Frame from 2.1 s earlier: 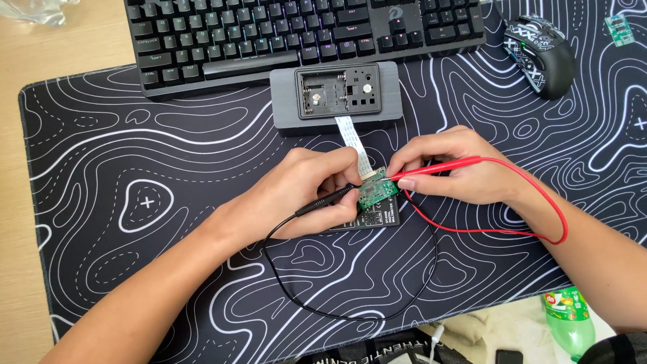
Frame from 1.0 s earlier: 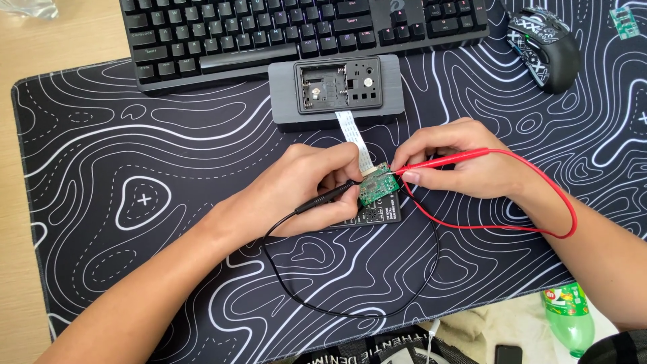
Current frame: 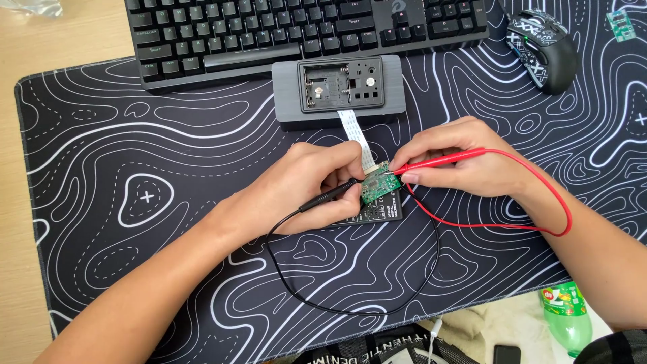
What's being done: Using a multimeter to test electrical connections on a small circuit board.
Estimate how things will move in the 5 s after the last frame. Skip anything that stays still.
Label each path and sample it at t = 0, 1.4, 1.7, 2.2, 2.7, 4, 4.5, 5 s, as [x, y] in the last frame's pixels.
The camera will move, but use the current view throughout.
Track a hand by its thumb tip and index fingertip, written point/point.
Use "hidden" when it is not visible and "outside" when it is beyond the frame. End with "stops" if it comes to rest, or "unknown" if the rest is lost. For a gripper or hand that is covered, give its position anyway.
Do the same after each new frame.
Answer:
red multimeter probe: [439, 162] [440, 167] [439, 172] [443, 177] [446, 168] [442, 163] stops
right hand: [399, 175]/[388, 168] [403, 181]/[392, 175] [403, 187]/[392, 181] [410, 196]/[400, 191] [409, 188]/[398, 180] [405, 180]/[396, 171] stops

